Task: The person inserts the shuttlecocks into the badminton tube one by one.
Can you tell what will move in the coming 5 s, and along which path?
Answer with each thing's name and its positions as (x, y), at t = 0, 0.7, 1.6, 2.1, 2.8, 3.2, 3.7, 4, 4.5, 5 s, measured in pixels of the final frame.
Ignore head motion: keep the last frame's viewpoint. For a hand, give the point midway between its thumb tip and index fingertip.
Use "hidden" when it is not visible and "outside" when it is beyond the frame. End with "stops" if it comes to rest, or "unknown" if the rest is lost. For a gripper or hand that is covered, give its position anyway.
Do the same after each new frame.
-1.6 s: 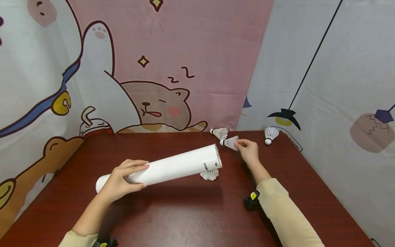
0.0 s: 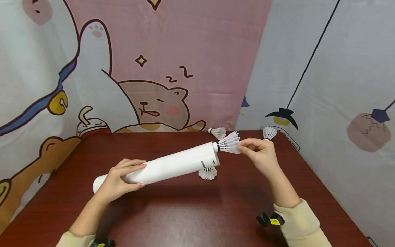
white shuttlecock: (228, 144) (219, 153) (217, 155) hidden hidden hidden hidden hidden hidden hidden
right hand: (244, 148) (231, 157) (223, 160) (218, 163) (231, 150) (250, 141) (268, 138) (273, 137) (278, 134) (278, 131)

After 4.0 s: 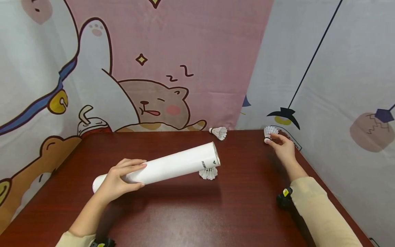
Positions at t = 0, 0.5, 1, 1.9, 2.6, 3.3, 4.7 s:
white shuttlecock: (270, 133) (270, 133) (270, 133) (266, 134) (265, 139) (260, 138) (234, 137)
right hand: (274, 136) (279, 133) (279, 130) (276, 131) (277, 136) (273, 138) (251, 146)

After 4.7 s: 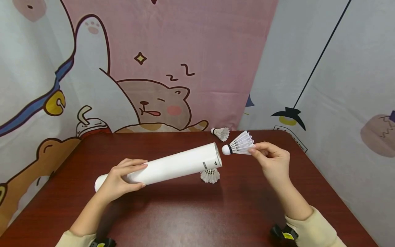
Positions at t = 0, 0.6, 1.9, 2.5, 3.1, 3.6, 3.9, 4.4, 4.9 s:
white shuttlecock: (239, 145) (223, 153) hidden hidden hidden hidden hidden hidden hidden
right hand: (255, 149) (235, 158) (219, 165) (226, 151) (230, 136) (229, 135) (226, 135) stops

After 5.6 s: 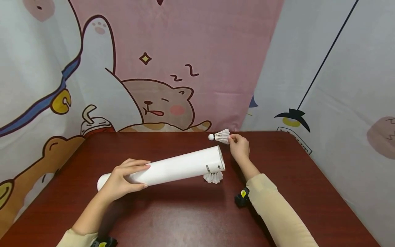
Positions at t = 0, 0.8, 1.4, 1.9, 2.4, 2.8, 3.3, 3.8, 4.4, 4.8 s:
white feather shuttlecock: (220, 137) (231, 133) (237, 143) (231, 149) (225, 153) (224, 155) (224, 157) (222, 158) hidden hidden
right hand: (233, 137) (248, 136) (255, 146) (247, 155) (237, 161) (234, 164) (230, 166) (226, 167) stops

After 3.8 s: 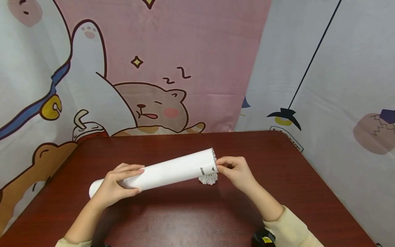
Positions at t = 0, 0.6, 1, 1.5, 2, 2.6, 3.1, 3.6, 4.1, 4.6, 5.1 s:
white badminton tube: (154, 175) (154, 176) (154, 175) (151, 172) (143, 168) stops
white feather shuttlecock: (208, 178) (208, 178) (208, 178) (208, 178) (208, 178) (208, 178) (208, 178) (207, 174) (210, 175) (215, 171) (222, 162)
left hand: (146, 182) (146, 182) (146, 182) (141, 179) (134, 177) (130, 177) unknown
right hand: (220, 168) (218, 169) (219, 168) (227, 161) (227, 163) (222, 170) (220, 173) (220, 174) (222, 170) (228, 165) (237, 156)

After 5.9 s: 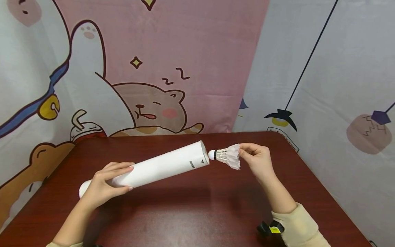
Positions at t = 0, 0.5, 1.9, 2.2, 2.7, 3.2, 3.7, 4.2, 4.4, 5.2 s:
white badminton tube: (144, 172) (148, 174) (154, 178) (154, 179) (154, 179) (153, 178) (151, 173) (143, 170) (138, 168) (127, 171)
white feather shuttlecock: (225, 156) (221, 162) (218, 168) hidden hidden hidden hidden hidden hidden hidden
left hand: (135, 179) (139, 181) (143, 185) (144, 185) (145, 185) (143, 185) (141, 181) (138, 176) (135, 174) (129, 174)
right hand: (242, 150) (233, 154) (221, 163) (219, 165) (219, 166) (223, 159) (234, 151) (246, 153) (252, 155) (261, 157)

